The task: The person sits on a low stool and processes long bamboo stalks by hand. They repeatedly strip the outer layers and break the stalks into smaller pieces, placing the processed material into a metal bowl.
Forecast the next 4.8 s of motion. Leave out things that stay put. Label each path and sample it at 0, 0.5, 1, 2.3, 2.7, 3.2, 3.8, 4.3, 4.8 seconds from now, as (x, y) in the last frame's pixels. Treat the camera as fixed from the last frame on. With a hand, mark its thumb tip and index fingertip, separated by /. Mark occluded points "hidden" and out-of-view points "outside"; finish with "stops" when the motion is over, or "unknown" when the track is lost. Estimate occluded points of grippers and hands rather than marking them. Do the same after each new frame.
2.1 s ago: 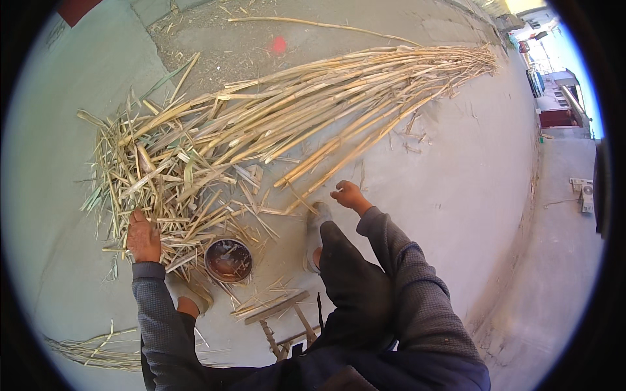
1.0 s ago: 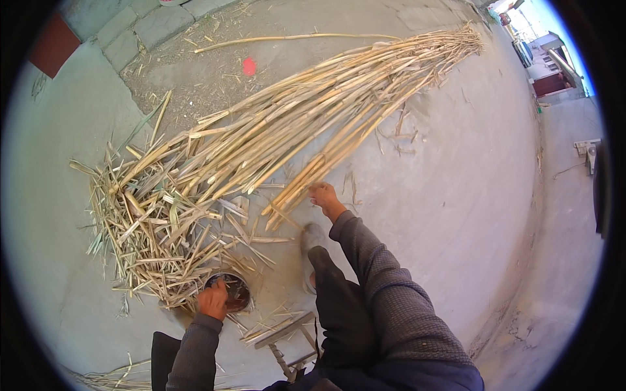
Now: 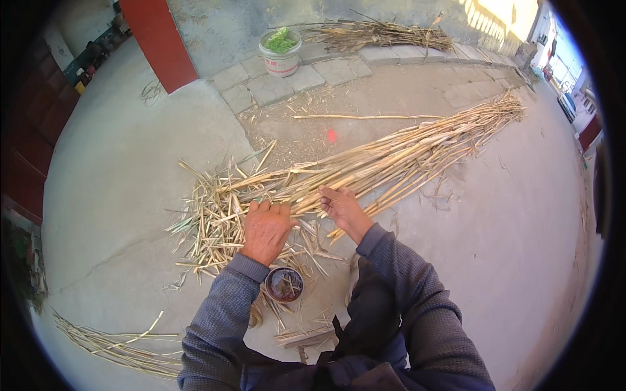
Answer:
long yellow bamboo stalk: (377, 166) (325, 192) (304, 209) (288, 206) (288, 209) (280, 205) (283, 193) (285, 195) (279, 196)
left hand: (294, 223)/(284, 213) (184, 262)/(176, 258) (224, 222)/(222, 226) (192, 216)/(186, 209) (207, 207)/(196, 193) (252, 223)/(243, 204) (216, 230)/(209, 228) (239, 221)/(233, 216) (250, 223)/(243, 209)
right hand: (321, 187)/(321, 191) (335, 176)/(333, 179) (310, 200)/(308, 194) (295, 189)/(297, 201) (289, 199)/(290, 207) (288, 198)/(288, 202) (306, 179)/(308, 184) (306, 179)/(307, 185) (294, 186)/(295, 187)

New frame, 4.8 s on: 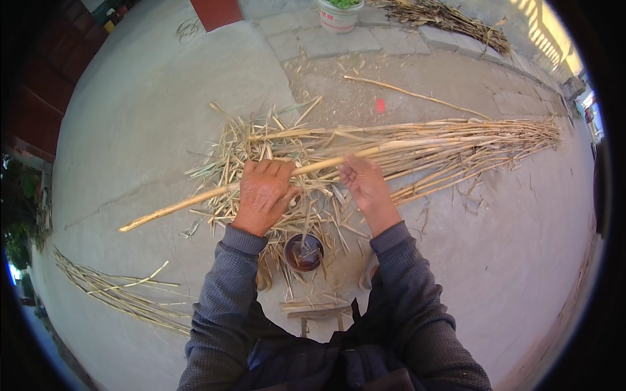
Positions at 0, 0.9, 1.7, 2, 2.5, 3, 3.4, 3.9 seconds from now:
long yellow bamboo stalk: (333, 162) (315, 170) (312, 170) (314, 167) (300, 172) (297, 166) (303, 172) (305, 173)
broad tan husk strip: hidden hidden hidden hidden (298, 163) (350, 242) (362, 264) (362, 264)
left hand: (293, 187)/(288, 170) (294, 186)/(287, 177) (267, 189)/(257, 183) (251, 192)/(240, 184) (260, 169)/(254, 170) (335, 259)/(331, 249) (265, 188)/(255, 180) (300, 181)/(285, 168)
right hand: (349, 153)/(349, 155) (314, 169)/(314, 171) (364, 154)/(354, 152) (391, 149)/(383, 148) (373, 150)/(369, 160) (378, 145)/(373, 153) (375, 152)/(369, 152) (367, 155)/(360, 154)

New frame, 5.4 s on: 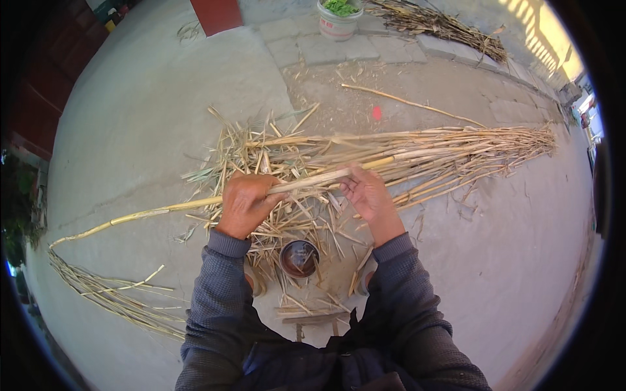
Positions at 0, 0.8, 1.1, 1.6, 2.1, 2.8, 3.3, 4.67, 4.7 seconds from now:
long yellow bamboo stalk: (303, 184) (301, 194) (298, 185) (304, 181) (308, 184) (296, 180) (310, 183) (329, 179) (329, 180)
pale husk strip: (313, 180) (235, 117) hidden hidden hidden hidden hidden hidden hidden
thin husk sliver: hidden hidden hidden hidden hidden (316, 178) (360, 196) (397, 249) (395, 250)
left hand: (286, 199)/(277, 189) (223, 155)/(220, 160) (251, 173)/(239, 166) (277, 182)/(270, 178) (309, 188)/(299, 177) (260, 185)/(256, 185) (305, 181)/(301, 176) (301, 196)/(298, 184) (303, 195)/(299, 184)
right hand: (354, 164)/(346, 165) (367, 165)/(360, 162) (372, 157)/(365, 161) (379, 152)/(376, 166) (349, 162)/(347, 172) (375, 150)/(375, 168) (347, 161)/(346, 176) (374, 158)/(364, 163) (373, 159)/(363, 163)

